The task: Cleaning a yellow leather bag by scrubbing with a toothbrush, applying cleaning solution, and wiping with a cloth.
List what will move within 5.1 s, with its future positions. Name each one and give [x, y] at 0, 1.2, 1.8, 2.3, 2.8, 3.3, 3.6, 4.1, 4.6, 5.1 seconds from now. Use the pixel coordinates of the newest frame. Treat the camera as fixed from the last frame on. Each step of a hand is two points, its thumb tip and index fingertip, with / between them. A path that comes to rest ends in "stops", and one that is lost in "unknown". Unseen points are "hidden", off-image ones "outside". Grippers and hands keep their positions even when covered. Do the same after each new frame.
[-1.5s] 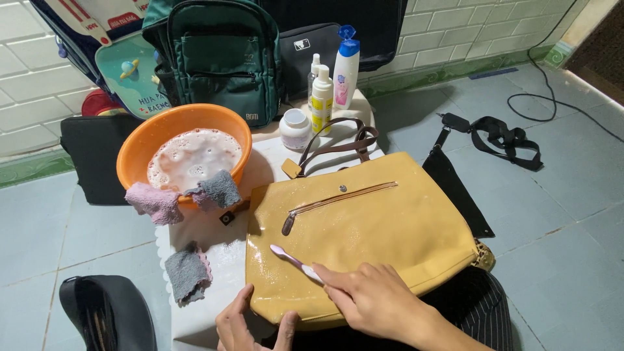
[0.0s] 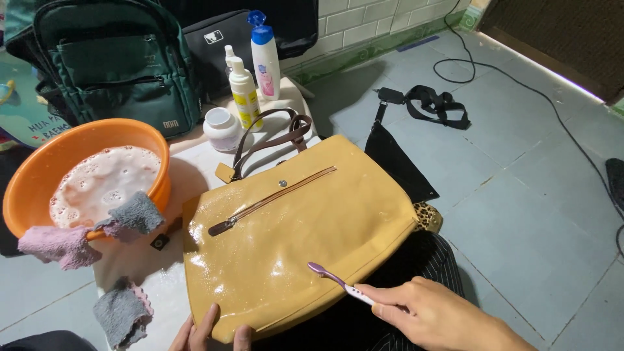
pink and white toothbrush: [349, 289] [382, 198] [363, 167] [359, 161] [343, 198] [259, 232] [240, 223] [305, 250] [329, 303] [380, 239]
right hand: [379, 307]/[354, 292] [399, 219]/[396, 210] [379, 186]/[372, 166] [371, 180]/[362, 163] [365, 224]/[358, 201] [286, 256]/[276, 231] [265, 244]/[247, 218] [339, 263]/[329, 252] [366, 321]/[337, 305] [402, 279]/[384, 254]

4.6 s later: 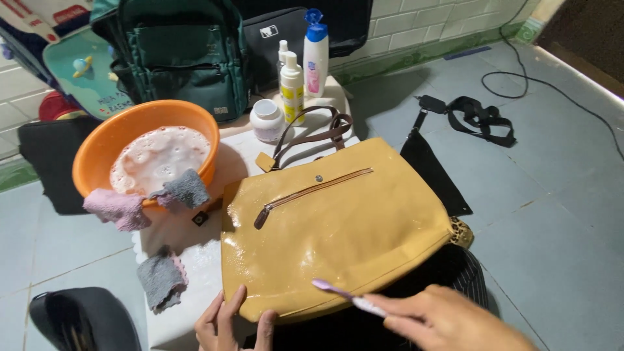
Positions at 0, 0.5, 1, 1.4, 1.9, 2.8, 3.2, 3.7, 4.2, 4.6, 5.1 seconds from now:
pink and white toothbrush: [355, 300] [410, 246] [416, 261] [388, 302] [442, 252] [460, 221] [452, 210] [373, 270] [309, 286] [264, 216] [261, 205]
left hand: [274, 313]/[243, 295] [271, 313]/[239, 294] [336, 343]/[291, 326] [336, 290]/[349, 278] [338, 290]/[350, 279] [425, 247]/[438, 243] [432, 252]/[443, 251] outside [255, 311]/[221, 284] [280, 328]/[223, 282] [288, 328]/[225, 276]
right hand: [390, 323]/[362, 304] [429, 289]/[412, 261] [440, 298]/[427, 273] [441, 303]/[426, 277] [445, 300]/[431, 276] [483, 216]/[474, 222] [483, 204]/[464, 204] [405, 262]/[376, 254] [344, 282]/[324, 277] [287, 237]/[272, 220] [278, 226]/[266, 212]

